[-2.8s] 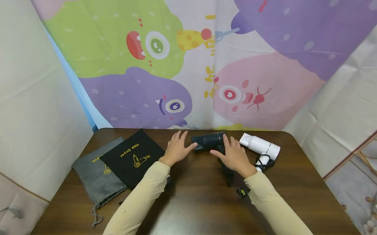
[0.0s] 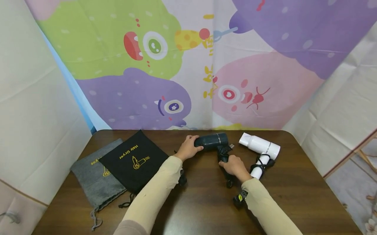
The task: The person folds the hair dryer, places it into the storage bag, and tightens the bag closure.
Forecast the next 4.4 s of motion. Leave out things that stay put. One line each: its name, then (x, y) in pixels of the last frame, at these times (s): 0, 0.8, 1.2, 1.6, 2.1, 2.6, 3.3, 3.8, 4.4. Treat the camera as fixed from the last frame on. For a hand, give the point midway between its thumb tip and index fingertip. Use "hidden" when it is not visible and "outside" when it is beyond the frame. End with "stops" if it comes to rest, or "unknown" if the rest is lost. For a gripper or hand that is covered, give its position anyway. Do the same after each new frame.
dark teal folding hair dryer: (214, 140) (213, 140) (210, 140) (208, 139) (206, 139) (202, 141) (195, 147) (191, 152) (189, 157)
left hand: (199, 140) (198, 141) (197, 141) (195, 140) (192, 140) (190, 142) (183, 148) (179, 155) (179, 154)
right hand: (221, 160) (222, 155) (222, 154) (221, 152) (220, 152) (217, 154) (213, 158) (210, 161) (210, 163)

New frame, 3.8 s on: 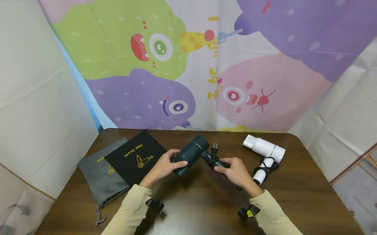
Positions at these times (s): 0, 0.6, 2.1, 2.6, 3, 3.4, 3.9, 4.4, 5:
dark teal folding hair dryer: (194, 152) (192, 157) (189, 160) (189, 160) (188, 160) (188, 161) (188, 160) (188, 160) (192, 164)
right hand: (213, 162) (213, 163) (211, 165) (210, 166) (209, 166) (209, 166) stops

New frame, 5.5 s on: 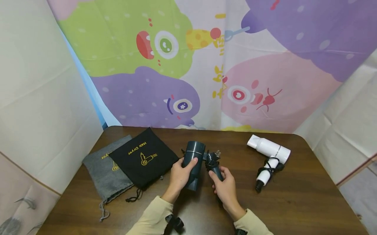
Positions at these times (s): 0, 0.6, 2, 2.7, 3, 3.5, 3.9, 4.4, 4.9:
left hand: (190, 156) (190, 156) (195, 159) (194, 159) (191, 157) (187, 156) (185, 155) (186, 156) (177, 157)

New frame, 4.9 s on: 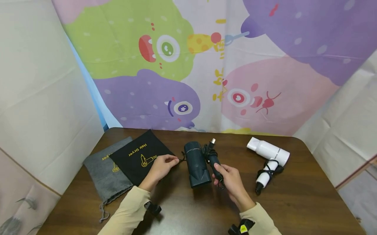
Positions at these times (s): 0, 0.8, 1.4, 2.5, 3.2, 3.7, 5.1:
dark teal folding hair dryer: (200, 163) (203, 164) (203, 165) (204, 165) (203, 167) (199, 168) (188, 179)
black drawstring storage bag: (145, 159) (145, 159) (145, 158) (145, 157) (147, 158) (148, 159) (157, 160)
left hand: (177, 158) (162, 166) (161, 169) (163, 163) (163, 159) (167, 154) (177, 150)
right hand: (211, 163) (214, 163) (214, 165) (215, 165) (214, 166) (211, 166) (198, 173)

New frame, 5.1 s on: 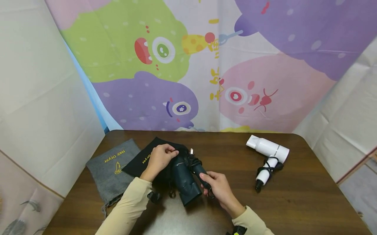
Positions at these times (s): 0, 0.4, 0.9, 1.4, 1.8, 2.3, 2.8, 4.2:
dark teal folding hair dryer: (187, 178) (186, 181) (183, 185) (182, 184) (180, 184) (177, 182) (176, 186) (176, 179)
black drawstring storage bag: (156, 161) (157, 161) (162, 163) (162, 161) (165, 157) (168, 155) (171, 154) (168, 157)
left hand: (176, 150) (179, 152) (179, 153) (178, 153) (182, 154) (185, 159) (185, 165) (178, 151)
right hand: (197, 172) (195, 174) (191, 176) (192, 174) (188, 173) (183, 171) (181, 171) (183, 167)

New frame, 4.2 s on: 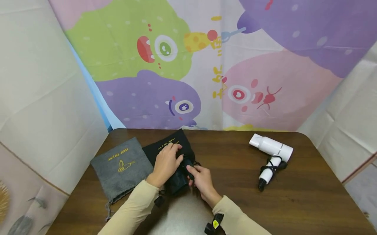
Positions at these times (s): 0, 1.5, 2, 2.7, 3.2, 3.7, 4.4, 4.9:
black drawstring storage bag: (170, 155) (177, 149) (178, 150) (176, 152) (174, 153) stops
left hand: (181, 150) (182, 156) (191, 163) (183, 170) (177, 166) (175, 166) (174, 172) (169, 178)

